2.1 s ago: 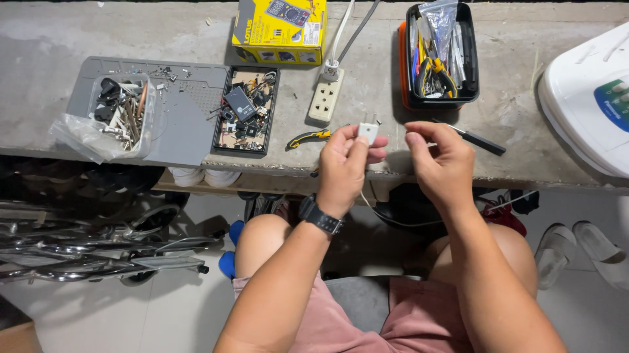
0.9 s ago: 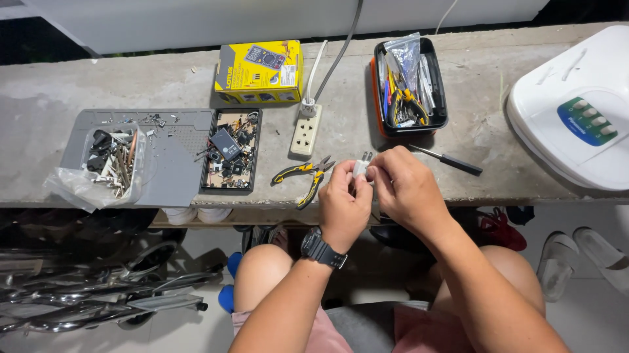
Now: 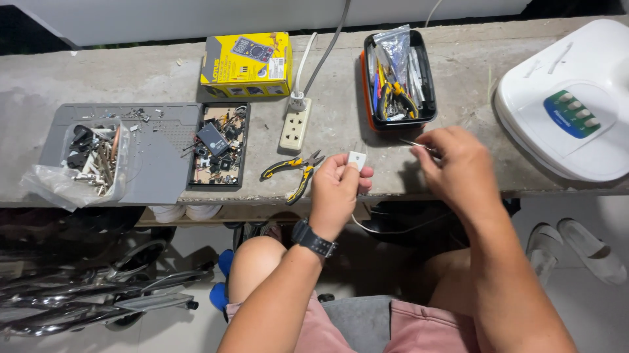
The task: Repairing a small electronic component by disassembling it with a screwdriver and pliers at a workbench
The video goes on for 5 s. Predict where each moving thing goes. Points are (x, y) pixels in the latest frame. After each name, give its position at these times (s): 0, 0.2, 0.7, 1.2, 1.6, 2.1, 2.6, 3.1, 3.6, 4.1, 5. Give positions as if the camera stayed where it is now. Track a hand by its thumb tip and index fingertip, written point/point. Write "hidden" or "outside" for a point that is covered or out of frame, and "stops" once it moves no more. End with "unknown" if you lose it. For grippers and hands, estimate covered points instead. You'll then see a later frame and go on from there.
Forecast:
black-handled screwdriver: (430, 150) (431, 152) (431, 142) (402, 154) (395, 154) (381, 157) (384, 157) (384, 154) (387, 161) (378, 163) (382, 160)
right hand: (417, 150)/(419, 142) (441, 161)/(446, 154) (438, 136)/(445, 130) (404, 154)/(413, 141) (397, 154)/(401, 129) (381, 153)/(376, 137) (377, 156)/(367, 146) (397, 149)/(393, 132) (391, 156)/(397, 135) (386, 159)/(387, 146) (385, 158)/(384, 137)

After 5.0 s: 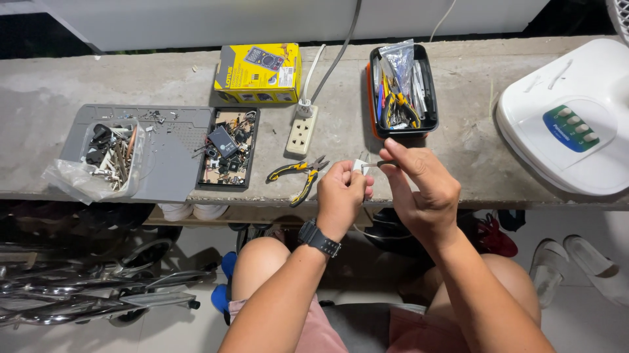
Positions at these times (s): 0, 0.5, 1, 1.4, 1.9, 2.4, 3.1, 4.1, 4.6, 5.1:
white electrical plug with cord: (361, 167) (361, 166) (361, 167) (361, 167) (356, 162) (363, 168) (370, 179) (357, 168) (347, 162) (342, 160)
black-handled screwdriver: (383, 164) (385, 165) (384, 167) (383, 166) (413, 157) (365, 149) stops
left hand: (359, 173)/(361, 167) (358, 173)/(362, 168) (359, 173)/(362, 168) (359, 173)/(362, 168) (355, 167)/(354, 160) (373, 180)/(358, 154) (378, 183)/(370, 164) (356, 171)/(357, 151) (344, 161)/(343, 149) (338, 158)/(338, 151)
right hand: (386, 162)/(386, 142) (386, 159)/(384, 149) (386, 156)/(384, 156) (385, 157)/(382, 157) (412, 155)/(418, 150) (377, 155)/(369, 150) (388, 169)/(387, 165) (370, 167)/(369, 150) (364, 176)/(360, 181) (359, 176)/(356, 181)

